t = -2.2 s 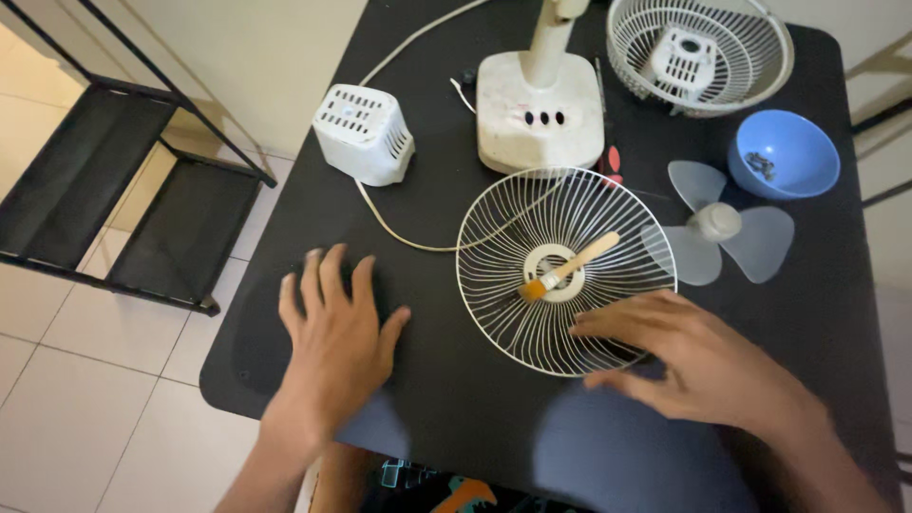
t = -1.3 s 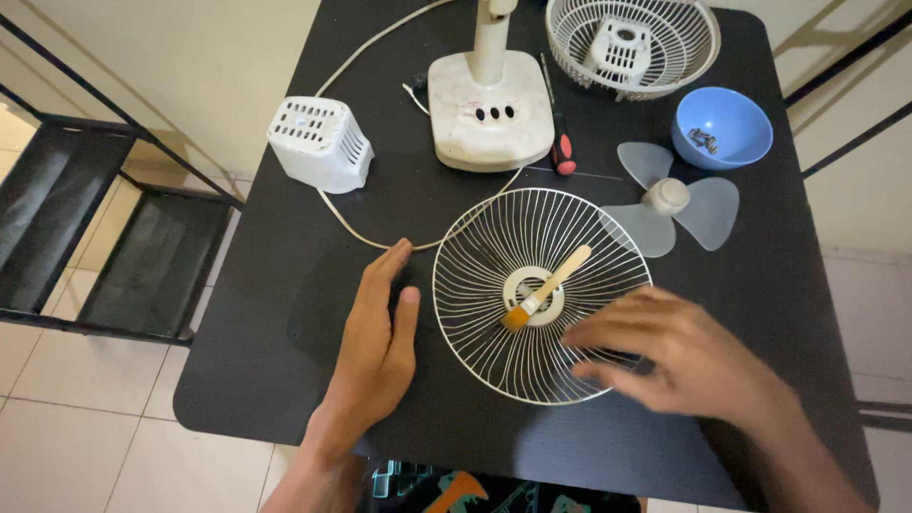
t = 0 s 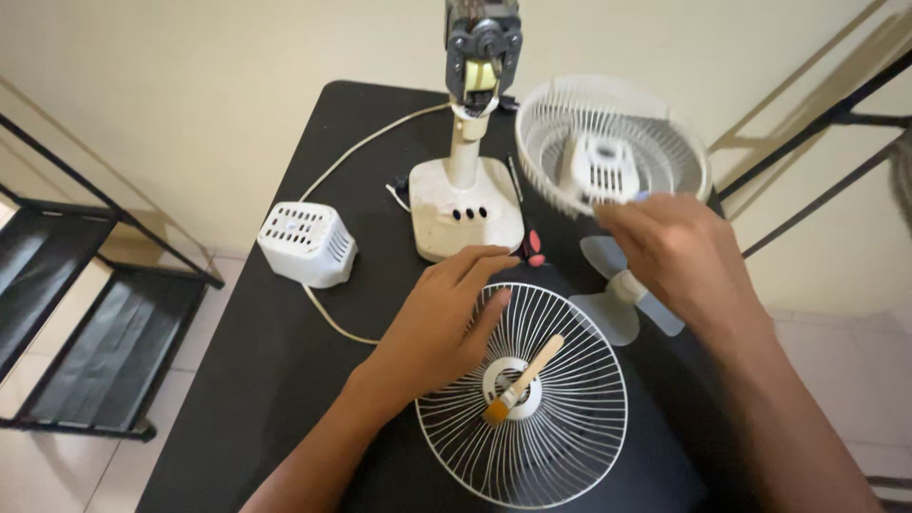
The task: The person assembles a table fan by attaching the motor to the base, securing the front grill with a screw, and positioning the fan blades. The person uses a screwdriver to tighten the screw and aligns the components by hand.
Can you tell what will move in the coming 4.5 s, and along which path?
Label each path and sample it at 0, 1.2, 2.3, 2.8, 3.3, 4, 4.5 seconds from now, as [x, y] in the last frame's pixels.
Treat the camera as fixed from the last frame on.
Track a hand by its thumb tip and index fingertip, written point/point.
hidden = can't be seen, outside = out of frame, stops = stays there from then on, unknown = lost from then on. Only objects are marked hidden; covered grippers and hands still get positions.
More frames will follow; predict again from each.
white plastic rear fan grille: [610, 151] [476, 77] [480, 27] [531, 123] [639, 211] [494, 66] [503, 41]
left hand: [506, 302]/[515, 262] [312, 98]/[365, 78] [418, 124]/[366, 87] [373, 125]/[443, 113] [480, 175]/[492, 70] [372, 86]/[359, 5] [385, 67]/[395, 12]
right hand: [614, 228]/[604, 213] [637, 89]/[614, 64] [563, 75]/outside [707, 126]/[691, 139] unknown

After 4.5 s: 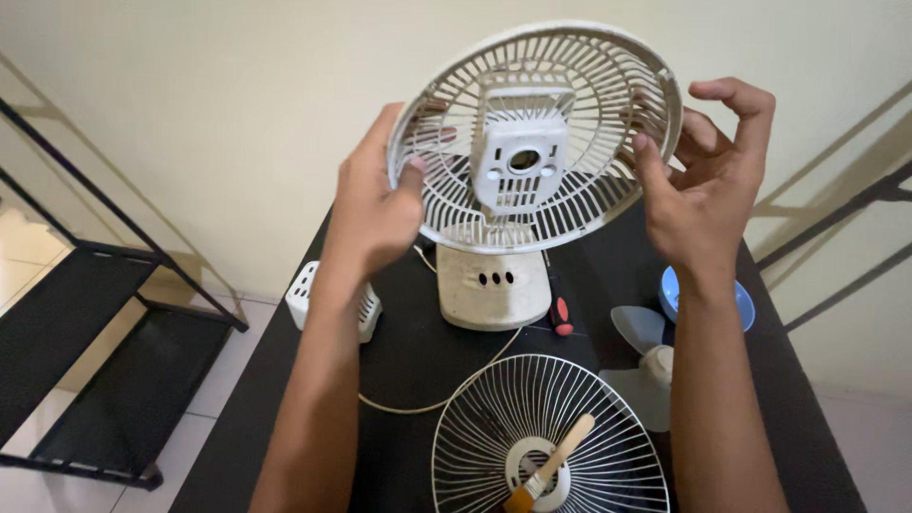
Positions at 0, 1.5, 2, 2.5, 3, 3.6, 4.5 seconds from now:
white plastic rear fan grille: [533, 140] [536, 149] [536, 143] [534, 120] stops
left hand: [412, 158]/[424, 107] [420, 151]/[452, 129] [425, 139]/[455, 132] [429, 111]/[452, 112] [428, 127]/[456, 116] [416, 135]/[451, 131] [423, 117]/[450, 112]
right hand: [640, 139]/[697, 102] [625, 148]/[590, 119] [640, 124]/[591, 108] [647, 112]/[594, 104] [644, 119]/[596, 105] [643, 133]/[589, 115] [625, 124]/[615, 108]

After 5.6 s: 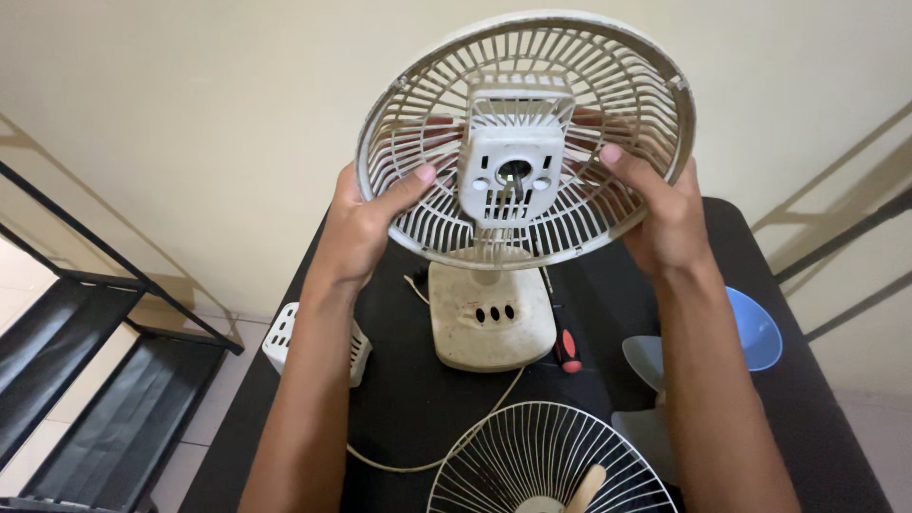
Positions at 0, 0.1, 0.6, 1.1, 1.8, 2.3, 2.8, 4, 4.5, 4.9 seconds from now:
left hand: [426, 168]/[433, 137] [428, 170]/[435, 136] [418, 152]/[425, 121] [416, 137]/[418, 113] [416, 151]/[409, 98] [416, 131]/[413, 110] [397, 151]/[437, 131] [393, 148]/[433, 134] [417, 161]/[411, 123] [412, 152]/[369, 81]
right hand: [612, 152]/[591, 115] [609, 156]/[594, 119] [604, 152]/[601, 131] [595, 137]/[586, 124] [606, 167]/[605, 145] [606, 143]/[599, 125] [623, 149]/[569, 137] [626, 158]/[578, 143] [612, 158]/[595, 131] [599, 170]/[627, 124]

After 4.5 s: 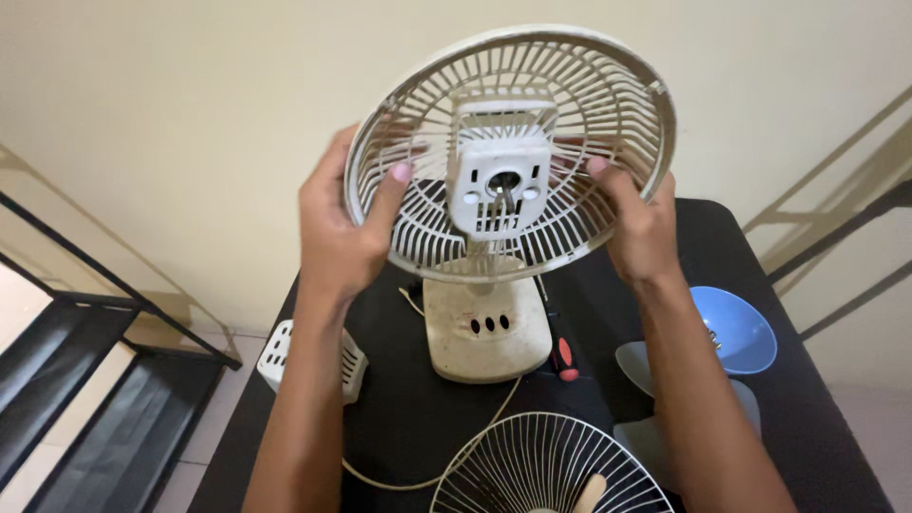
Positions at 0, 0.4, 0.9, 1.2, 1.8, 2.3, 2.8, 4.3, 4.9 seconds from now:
white plastic rear fan grille: [510, 155] [511, 154] [507, 214] [507, 214] [507, 214] [507, 214] [507, 214] [507, 214] [522, 131]
small metal screw: hidden hidden hidden hidden hidden hidden hidden [560, 199] [544, 177]
left hand: [403, 167]/[397, 128] [397, 158]/[352, 87] [680, 377]/[712, 369] [710, 332]/[721, 322] [671, 349]/[682, 338] [677, 349]/[687, 338] [674, 347]/[680, 338] [376, 157]/[302, 60] [399, 150]/[430, 125]
right hand: [599, 163]/[582, 136] [586, 175]/[613, 129] [705, 326]/[699, 268] [742, 338]/[734, 316] [733, 345]/[730, 341] [728, 345]/[722, 334] [725, 342]/[725, 333] [574, 221]/[576, 200] [556, 190]/[561, 175]

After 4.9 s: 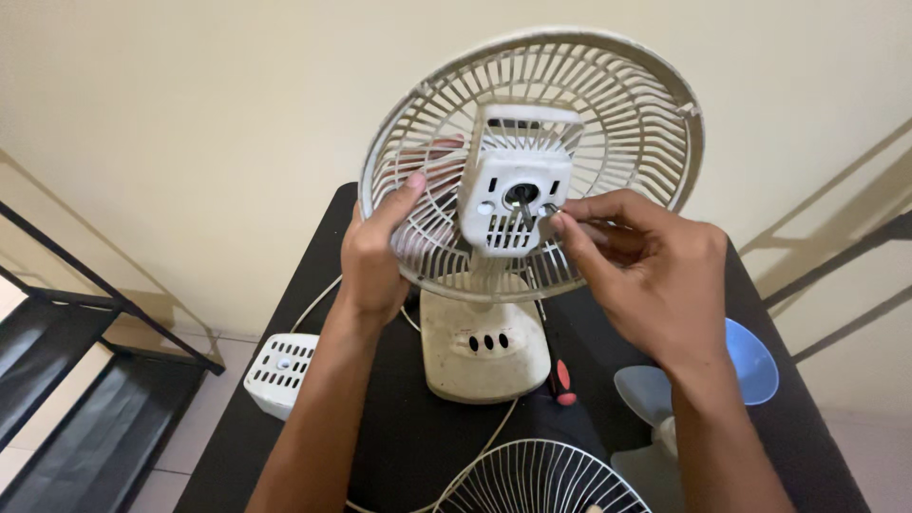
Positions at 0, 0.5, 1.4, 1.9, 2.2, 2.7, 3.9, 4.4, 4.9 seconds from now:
white plastic rear fan grille: [530, 165] [522, 155] [520, 146] [515, 144] [514, 152] [521, 150] [535, 161] [538, 160] [539, 168]
small metal screw: [551, 211] [550, 199] [549, 191] [546, 192] [542, 201] [544, 202] [548, 210] stops
left hand: [413, 182]/[442, 158] [415, 171]/[445, 145] [409, 161]/[443, 138] [398, 161]/[441, 138] [398, 165]/[439, 139] [403, 172]/[438, 142] [405, 179]/[438, 157] [405, 184]/[432, 161] [440, 218]/[449, 163]
right hand: [564, 223]/[568, 209] [562, 214]/[565, 198] [559, 212]/[562, 192] [556, 213]/[559, 193] [553, 219]/[553, 200] [555, 220]/[556, 201] [561, 209]/[575, 201] [559, 209]/[567, 199] [553, 209]/[575, 188]

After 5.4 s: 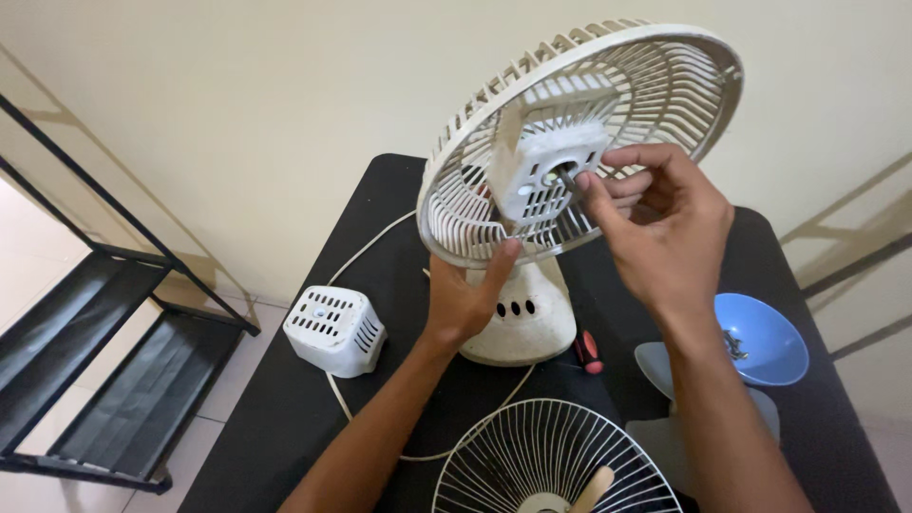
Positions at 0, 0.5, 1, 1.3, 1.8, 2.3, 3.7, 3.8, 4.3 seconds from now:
red and black screwdriver: [587, 345] [587, 345] [587, 345] [587, 345] [587, 345] [587, 345] [599, 330] [614, 302] [757, 354]
left hand: [512, 243]/[496, 200] [520, 210]/[510, 181] [509, 208]/[508, 186] [511, 205]/[513, 181] [511, 199]/[514, 175] [518, 200]/[515, 179] [528, 207]/[519, 185] [527, 205]/[518, 184] [528, 206]/[522, 190]
right hand: [583, 178]/[605, 159] [584, 178]/[603, 169] [584, 185]/[601, 174] [588, 178]/[605, 171] [589, 173]/[605, 155] [589, 166]/[606, 151] [591, 333]/[620, 329] [608, 320]/[640, 325] [737, 380]/[779, 365]

